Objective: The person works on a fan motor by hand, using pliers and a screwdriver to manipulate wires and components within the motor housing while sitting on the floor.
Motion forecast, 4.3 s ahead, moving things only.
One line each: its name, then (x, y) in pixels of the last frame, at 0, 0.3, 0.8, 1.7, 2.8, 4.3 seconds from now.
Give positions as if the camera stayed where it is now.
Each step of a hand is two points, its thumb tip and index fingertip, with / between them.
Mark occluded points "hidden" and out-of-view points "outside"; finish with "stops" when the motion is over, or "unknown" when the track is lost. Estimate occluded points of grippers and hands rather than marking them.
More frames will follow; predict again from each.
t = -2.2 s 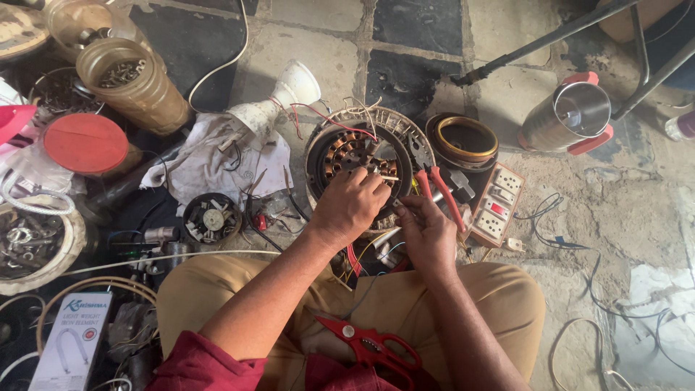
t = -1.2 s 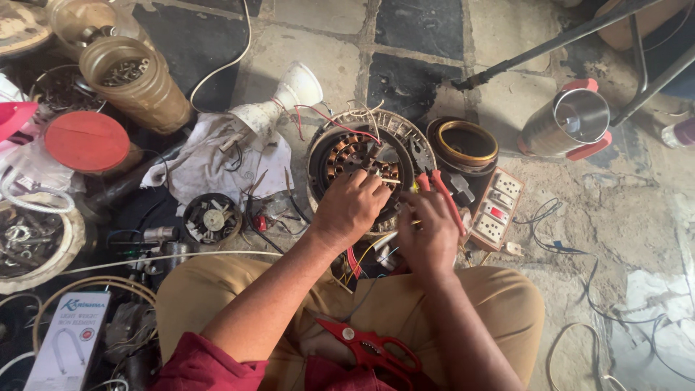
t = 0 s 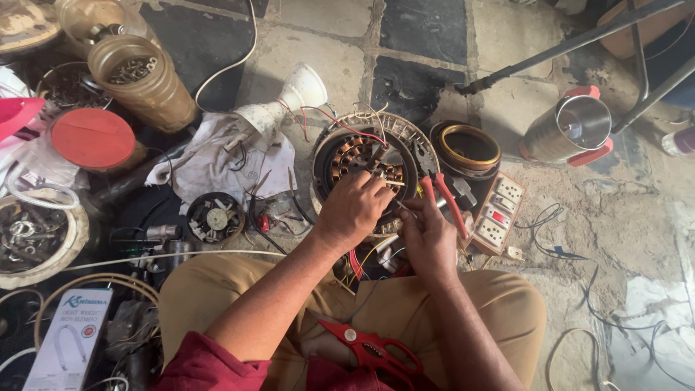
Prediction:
left hand: (384, 200)/(381, 201) (385, 201)/(384, 200) (361, 187)/(367, 185) (369, 182)/(371, 178) (388, 191)/(386, 193) (390, 197)/(385, 193)
right hand: (405, 214)/(407, 204) (399, 210)/(403, 202) (399, 204)/(404, 199) (384, 194)/(389, 184) (420, 204)/(417, 203) (402, 200)/(407, 198)

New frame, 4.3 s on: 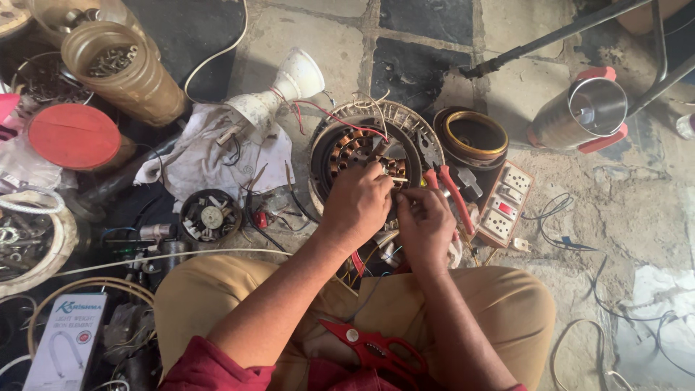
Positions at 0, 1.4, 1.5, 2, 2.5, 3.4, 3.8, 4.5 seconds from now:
right hand: (402, 197)/(407, 195) (403, 200)/(402, 184) (404, 198)/(404, 182) (402, 190)/(405, 185) (413, 183)/(417, 198) (408, 197)/(408, 183) (417, 191)/(407, 191) (410, 195)/(410, 184)

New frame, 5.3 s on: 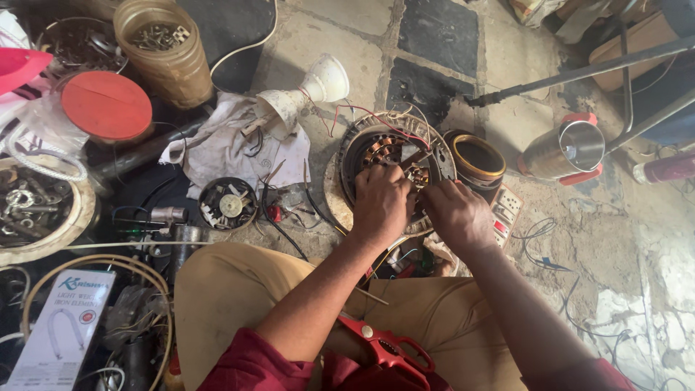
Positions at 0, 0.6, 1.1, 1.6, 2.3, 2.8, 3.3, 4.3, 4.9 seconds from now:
right hand: (423, 203)/(426, 194) (441, 198)/(441, 183) (426, 188)/(429, 184) (432, 197)/(429, 185) (432, 197)/(425, 183) (430, 189)/(430, 197) (422, 193)/(426, 184) (434, 188)/(430, 196) (424, 189)/(424, 197)

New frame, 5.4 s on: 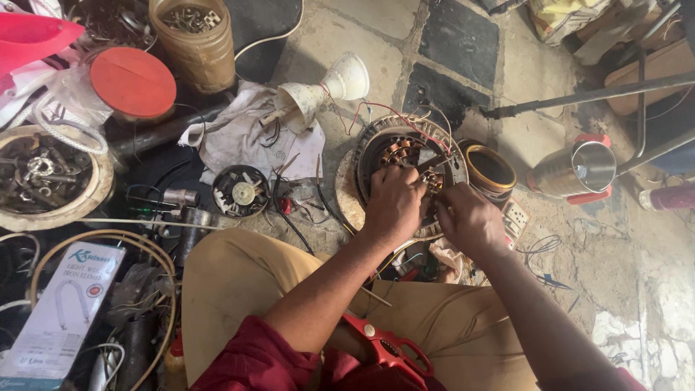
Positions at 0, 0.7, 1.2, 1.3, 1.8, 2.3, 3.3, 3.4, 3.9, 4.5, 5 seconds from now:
left hand: (418, 199)/(418, 194) (419, 203)/(417, 192) (414, 206)/(413, 196) (418, 202)/(417, 195) (417, 196)/(417, 190) (422, 199)/(421, 192) (355, 222)/(360, 202) (379, 224)/(381, 213) (407, 215)/(402, 208) (375, 222)/(373, 211) (311, 208)/(312, 203)
right hand: (437, 208)/(438, 197) (437, 208)/(438, 198) (427, 206)/(433, 200) (423, 207)/(431, 202) (438, 210)/(442, 203) (432, 212)/(434, 202) (426, 225)/(424, 214) (425, 226)/(425, 213) (429, 221)/(427, 205) (424, 218)/(426, 202) (412, 262)/(413, 252)

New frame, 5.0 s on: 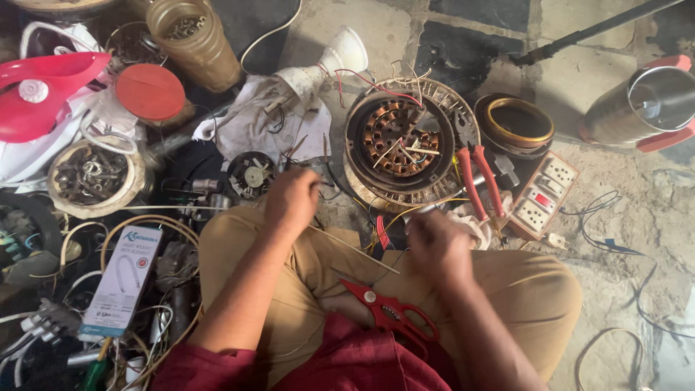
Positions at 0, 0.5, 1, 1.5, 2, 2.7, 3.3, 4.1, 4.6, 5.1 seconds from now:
red-handled scissors: (389, 311) (369, 310) (381, 315) (450, 258) (423, 255) (378, 269) (375, 264) stops
long cream insulation sleeve: (364, 254) (370, 274) (379, 175) (390, 166) (382, 181) (371, 235) (362, 278) stops
short cream sleeve piece: hidden hidden hidden hidden hidden (349, 177) (423, 189) (435, 172) (453, 173) (452, 173)
left hand: (317, 186)/(316, 181) (344, 259)/(357, 255) (380, 184)/(381, 188) (383, 183)/(385, 180) (369, 201)/(373, 193) (352, 189)/(351, 181) (371, 183)/(373, 168) (405, 146)/(413, 137) (404, 154)/(413, 141) (400, 156)/(409, 152)
right hand: (412, 225)/(412, 215) (372, 330)/(370, 311) (385, 334)/(405, 309) (443, 271)/(451, 262) (419, 270)/(435, 263) (381, 286)/(386, 267) (432, 203)/(431, 201) (448, 179)/(449, 171) (465, 178)/(466, 168) (418, 165)/(424, 161)

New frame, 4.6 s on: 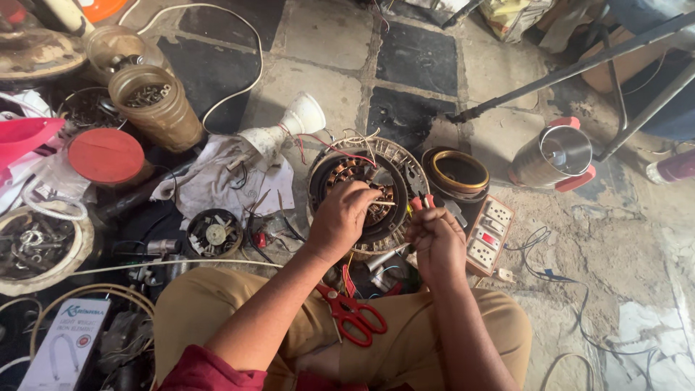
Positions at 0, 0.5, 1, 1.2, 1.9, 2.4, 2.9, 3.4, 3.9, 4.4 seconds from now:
short cream sleeve piece: (414, 216) (413, 215) (412, 215) (414, 219) (411, 219) (409, 218) (410, 217) (410, 216) (410, 218) (400, 210)
right hand: (425, 219)/(424, 211) (382, 212)/(387, 208) (418, 216)/(408, 221) (412, 230)/(415, 205) (393, 217)/(396, 209) (408, 222)/(408, 213) (407, 220)/(411, 213) stops

